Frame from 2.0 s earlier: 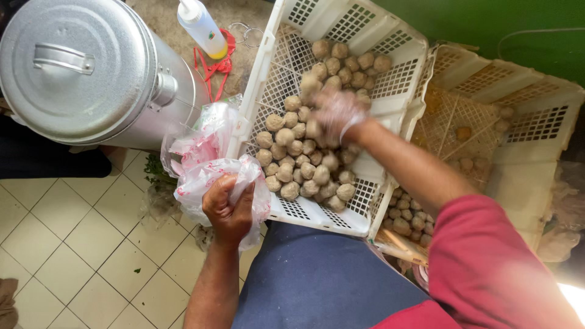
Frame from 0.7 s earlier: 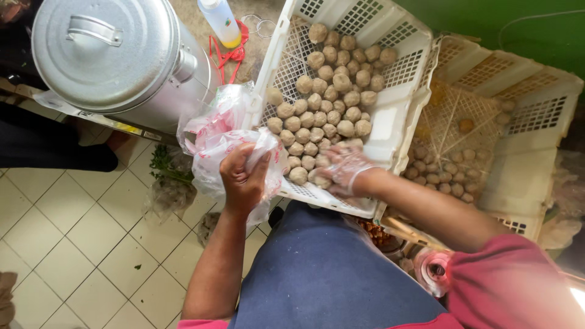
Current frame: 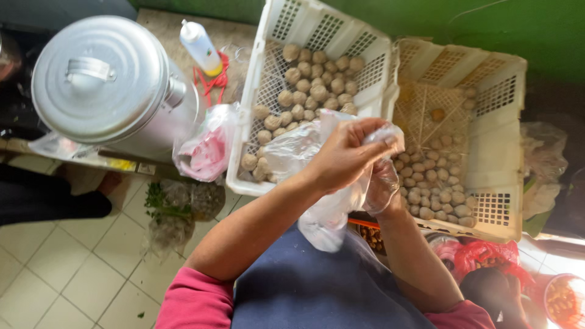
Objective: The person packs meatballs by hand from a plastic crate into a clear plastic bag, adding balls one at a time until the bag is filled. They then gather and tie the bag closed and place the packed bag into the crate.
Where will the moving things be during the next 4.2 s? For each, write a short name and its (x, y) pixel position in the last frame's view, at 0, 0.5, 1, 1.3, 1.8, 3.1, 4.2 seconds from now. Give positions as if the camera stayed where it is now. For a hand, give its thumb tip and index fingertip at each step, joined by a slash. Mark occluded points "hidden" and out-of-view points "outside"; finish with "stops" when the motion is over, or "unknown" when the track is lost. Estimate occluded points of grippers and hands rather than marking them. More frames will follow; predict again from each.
clear plastic bag with red print: (324, 178) (298, 171) (315, 169) (314, 171) (307, 170) (322, 171) (316, 169)
left hand: (393, 143)/(399, 139) (280, 170)/(275, 156) (278, 168)/(273, 157) (288, 172)/(280, 156) (288, 177)/(285, 163) (293, 161)/(285, 160) (282, 160)/(278, 152)
right hand: (350, 165)/(347, 152) (316, 196)/(315, 182) (341, 119)/(337, 118) (334, 148)/(322, 139) (329, 135)/(323, 130) (320, 162)/(311, 155) (304, 142)/(301, 139)

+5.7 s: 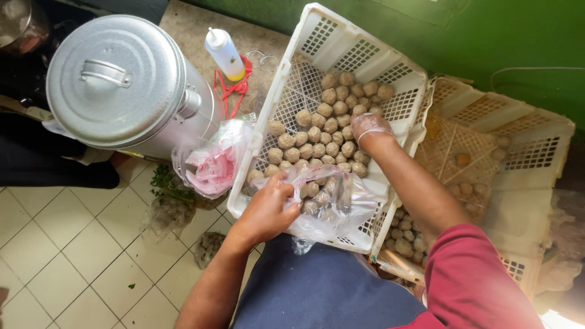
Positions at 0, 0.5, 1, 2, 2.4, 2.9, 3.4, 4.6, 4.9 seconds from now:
clear plastic bag with red print: (331, 203) (319, 201) (320, 205) (325, 200) (328, 200) (329, 197) (328, 199) (335, 197) (330, 202)
meatball: hidden (317, 196) (328, 211) (328, 211) (328, 211) (332, 211) hidden hidden hidden
meatball: hidden hidden hidden hidden hidden hidden hidden (357, 130) (336, 198)
left hand: (296, 203)/(289, 197) (289, 178)/(288, 172) (301, 218)/(306, 205) (283, 207)/(279, 197) (294, 190)/(303, 188) (294, 188)/(301, 183) (294, 189)/(301, 185) (308, 201)/(305, 200) (303, 195)/(311, 181)
right hand: (364, 130)/(358, 125) (316, 212)/(310, 193) (288, 140)/(274, 135) (361, 237)/(360, 206) (360, 231)/(362, 196) (356, 218)/(338, 211) (350, 200)/(321, 187) (340, 144)/(340, 138) (335, 206)/(325, 193)

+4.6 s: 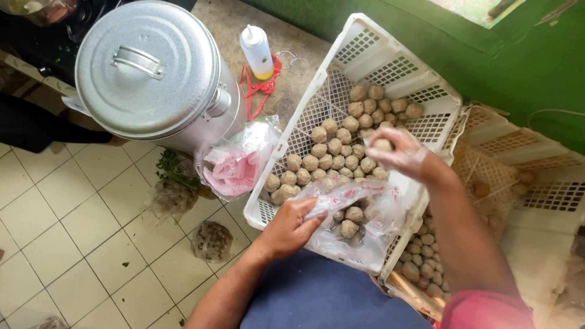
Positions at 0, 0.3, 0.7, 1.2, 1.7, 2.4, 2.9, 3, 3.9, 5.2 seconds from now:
clear plastic bag with red print: (352, 215) (347, 220) (350, 220) (346, 219) (347, 220) (351, 228) (351, 228) (349, 219) (352, 215) (346, 217)
meatball: (382, 147) (352, 215) hidden hidden hidden hidden hidden hidden hidden hidden
left hand: (325, 215)/(320, 213) (321, 209)/(330, 195) (324, 215)/(332, 205) (326, 201)/(328, 195) (330, 236)/(326, 229) (340, 246)/(343, 237) (335, 245)/(335, 237) (335, 244)/(336, 232) (326, 211)/(330, 201) (320, 204)/(320, 206)
right hand: (362, 159)/(362, 153) (349, 223)/(341, 207) (342, 148)/(338, 132) (355, 229)/(342, 206) (327, 129)/(323, 117) (302, 193)/(292, 179) (305, 164)/(303, 163) (329, 138)/(328, 136) (370, 137)/(374, 132) (343, 122)/(344, 110)

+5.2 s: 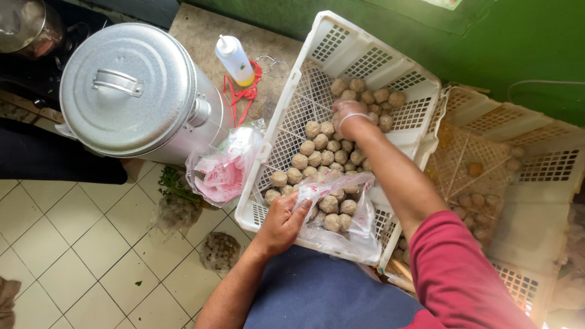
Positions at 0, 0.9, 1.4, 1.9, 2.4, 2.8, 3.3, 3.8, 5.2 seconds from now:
left hand: (311, 200)/(312, 202) (311, 200)/(314, 204) (310, 196)/(320, 191) (311, 200)/(313, 205) (307, 194)/(318, 192) (304, 194)/(314, 195) (304, 196)/(315, 192) (304, 196)/(314, 195) (341, 248)/(333, 240)
right hand: (330, 118)/(330, 106) (352, 144)/(354, 135) (338, 227)/(321, 204) (350, 131)/(341, 121) (333, 213)/(326, 200) (381, 124)/(369, 110) (357, 200)/(348, 187) (390, 129)/(382, 124) (317, 164)/(296, 158)

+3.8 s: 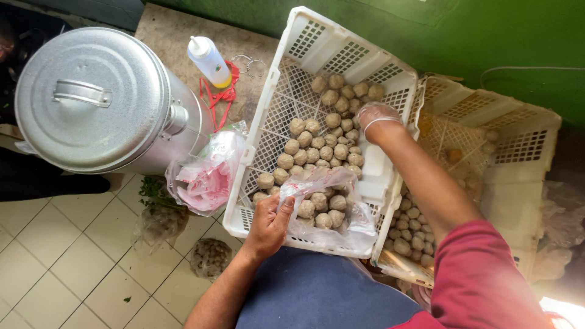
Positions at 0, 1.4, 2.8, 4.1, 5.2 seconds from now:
left hand: (292, 197)/(302, 194) (334, 245)/(325, 237) (308, 217)/(317, 209) (310, 214)/(312, 215) (296, 192)/(308, 184)
right hand: (371, 122)/(364, 117) (302, 163)/(281, 158) (324, 130)/(311, 119) (311, 135)/(309, 129) (332, 181)/(326, 177)

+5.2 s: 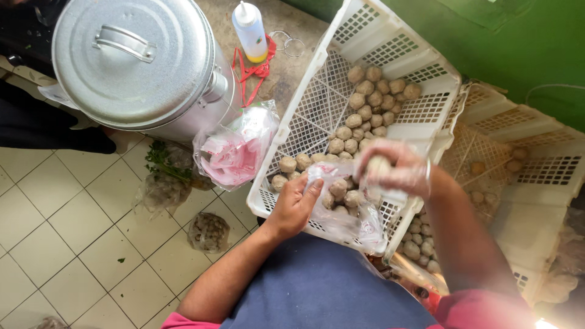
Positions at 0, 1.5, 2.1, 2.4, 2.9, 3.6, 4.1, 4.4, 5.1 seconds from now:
meatball: hidden hidden (378, 148) (352, 198) hidden hidden hidden hidden hidden
left hand: (321, 181)/(333, 174) (324, 188)/(327, 189) (325, 187)/(327, 190) (321, 187)/(331, 182) (321, 188)/(327, 193) (324, 209)/(325, 197) (318, 198)/(320, 180) (327, 216)/(330, 207) (325, 201)/(328, 194)
right hand: (361, 175)/(353, 170) (354, 160)/(353, 156) (364, 145)/(351, 147) (350, 202)/(348, 183) (386, 251)/(397, 206) (383, 164)/(381, 156) (380, 192)/(372, 169) (354, 226)/(352, 200) (373, 161)/(365, 154)

